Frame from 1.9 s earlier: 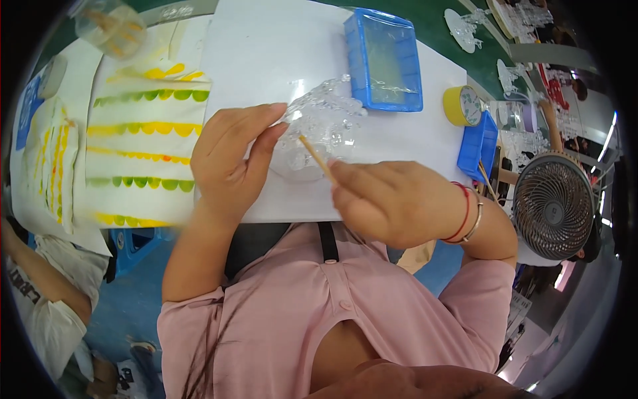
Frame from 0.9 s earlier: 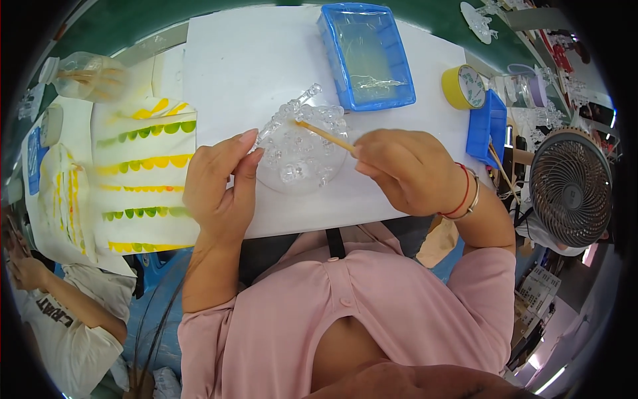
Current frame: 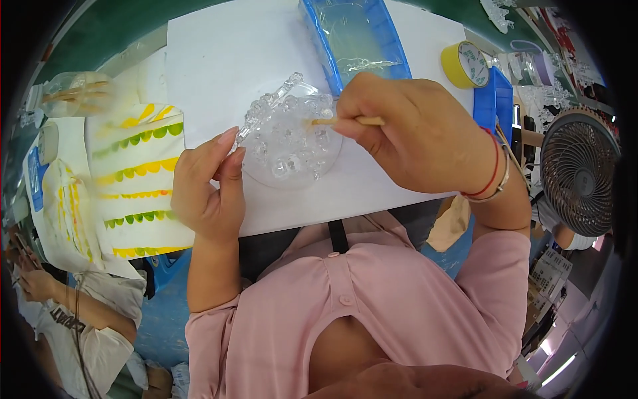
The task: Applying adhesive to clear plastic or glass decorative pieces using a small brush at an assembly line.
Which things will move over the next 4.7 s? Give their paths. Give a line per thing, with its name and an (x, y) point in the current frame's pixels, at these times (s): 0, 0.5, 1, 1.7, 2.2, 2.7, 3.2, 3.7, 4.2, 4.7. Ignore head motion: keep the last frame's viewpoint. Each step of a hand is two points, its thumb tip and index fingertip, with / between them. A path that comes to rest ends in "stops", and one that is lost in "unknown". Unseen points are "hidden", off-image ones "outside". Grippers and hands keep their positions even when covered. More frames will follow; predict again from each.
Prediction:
small wooden brush: (345, 122) (370, 107) (371, 93) (379, 143) (378, 168) (360, 184) (378, 187) (365, 198) (365, 184) (370, 177)
clear ornament on round base: (288, 135) (288, 135) (290, 133) (294, 135) (293, 137) (291, 138) (299, 152) (284, 152) (284, 150) (283, 156)
left hand: (243, 146)/(232, 133) (238, 145)/(230, 131) (228, 147)/(220, 131) (231, 125)/(222, 115) (232, 123)/(223, 113) (229, 130)/(220, 121) (239, 121)/(231, 93) (216, 142)/(206, 119) (225, 151)/(210, 126) (234, 166)/(215, 141)
right hand: (345, 127)/(351, 111) (388, 108)/(381, 103) (384, 90)/(379, 87) (403, 162)/(401, 159) (404, 184)/(404, 185) (383, 199)/(381, 200) (398, 197)/(396, 195) (382, 213)/(380, 212) (382, 204)/(379, 199) (386, 192)/(384, 192)

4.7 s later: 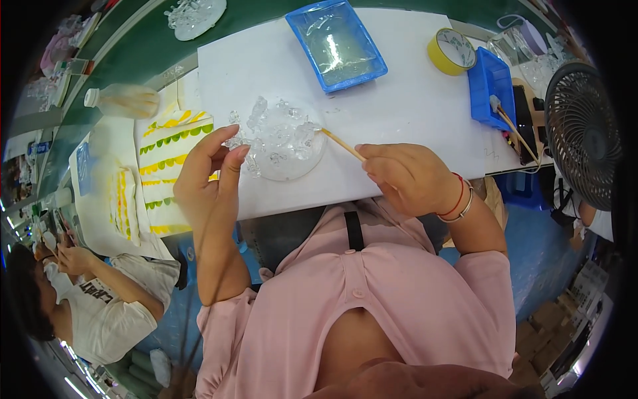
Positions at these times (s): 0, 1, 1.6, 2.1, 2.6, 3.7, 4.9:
small wooden brush: (359, 157) (352, 158) (347, 187) (345, 185) (343, 189) (420, 82) (366, 132)
clear ornament on round base: (196, 15) (196, 15) (203, 32) (208, 47) (199, 101) stops
left hand: (245, 148)/(230, 130) (218, 4)/outside outside (192, 47)/(179, 40) (196, 138)/(198, 112) (263, 155)/(257, 133) (248, 163)/(238, 148)
right hand: (378, 171)/(371, 167) (375, 173)/(368, 168) (369, 206)/(367, 200) (366, 203)/(359, 196) (367, 202)/(360, 199) (454, 88)/(452, 76) (387, 137)/(377, 128)

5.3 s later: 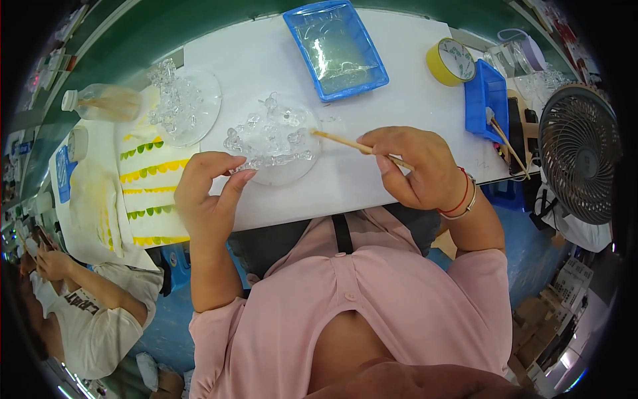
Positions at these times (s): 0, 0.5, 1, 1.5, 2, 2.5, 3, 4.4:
small wooden brush: (364, 149) (353, 178) (359, 173) (376, 174) (404, 84) (417, 123) (380, 154) (373, 172)
clear ornament on round base: (274, 141) (280, 143) (289, 144) (291, 144) (289, 141) (287, 141) (288, 145) (291, 149)
left hand: (251, 170)/(239, 160) (266, 176)/(253, 168) (281, 178)/(268, 172) (291, 174)/(279, 171) (290, 171)/(276, 170) (288, 178)/(274, 172) (272, 177)/(255, 159) (283, 179)/(273, 169)
right hand: (384, 158)/(377, 153) (376, 186)/(370, 184) (382, 177)/(374, 175) (401, 175)/(392, 171) (423, 82)/(417, 75) (451, 129)/(444, 121) (399, 158)/(393, 155) (392, 183)/(389, 181)

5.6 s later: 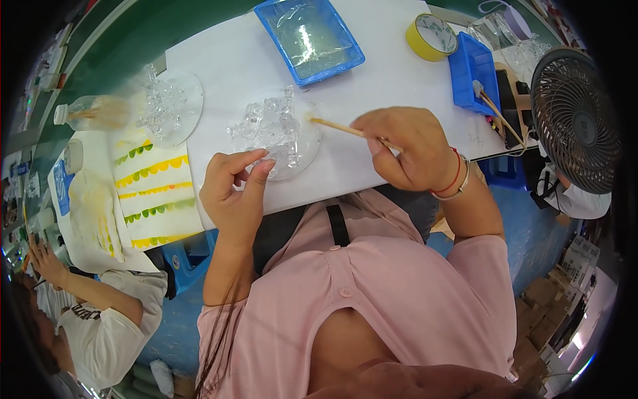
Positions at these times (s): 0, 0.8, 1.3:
small wooden brush: (357, 132) (367, 166) (366, 139)
clear ornament on round base: (275, 135) (281, 133) (290, 132)
left hand: (273, 162)/(261, 154) (282, 161)/(278, 147) (300, 161)/(299, 152)
right hand: (382, 138)/(377, 137) (384, 169)/(379, 168) (392, 151)/(386, 149)

